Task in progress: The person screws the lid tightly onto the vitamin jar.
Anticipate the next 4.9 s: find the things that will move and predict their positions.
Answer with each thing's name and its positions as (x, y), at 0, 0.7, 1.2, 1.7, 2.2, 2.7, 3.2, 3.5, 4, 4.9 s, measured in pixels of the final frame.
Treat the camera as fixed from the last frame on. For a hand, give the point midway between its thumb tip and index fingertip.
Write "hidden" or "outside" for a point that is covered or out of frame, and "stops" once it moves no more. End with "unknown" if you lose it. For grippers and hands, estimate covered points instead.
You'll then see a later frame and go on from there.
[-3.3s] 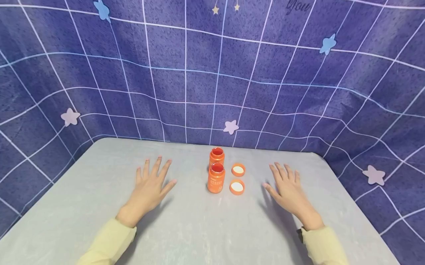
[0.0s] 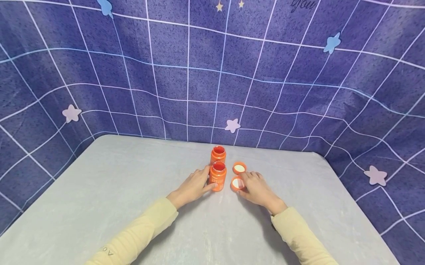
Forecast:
orange jar lid: (238, 184) (238, 173) (236, 167) (235, 165) (234, 163) (232, 162) (230, 160) (228, 160) (225, 161) (222, 163)
right hand: (234, 184) (235, 174) (232, 167) (230, 166) (229, 165) (227, 163) (227, 161) (225, 162) (222, 162) (218, 165)

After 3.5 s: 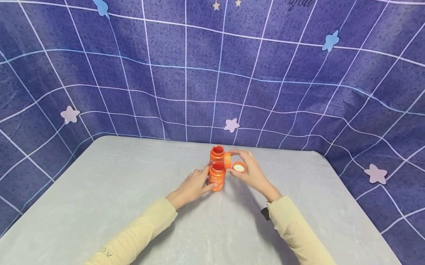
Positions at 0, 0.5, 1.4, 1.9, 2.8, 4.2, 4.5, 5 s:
orange jar lid: (227, 160) (224, 161) (221, 163) (220, 164) stops
right hand: (224, 162) (221, 162) (216, 165) stops

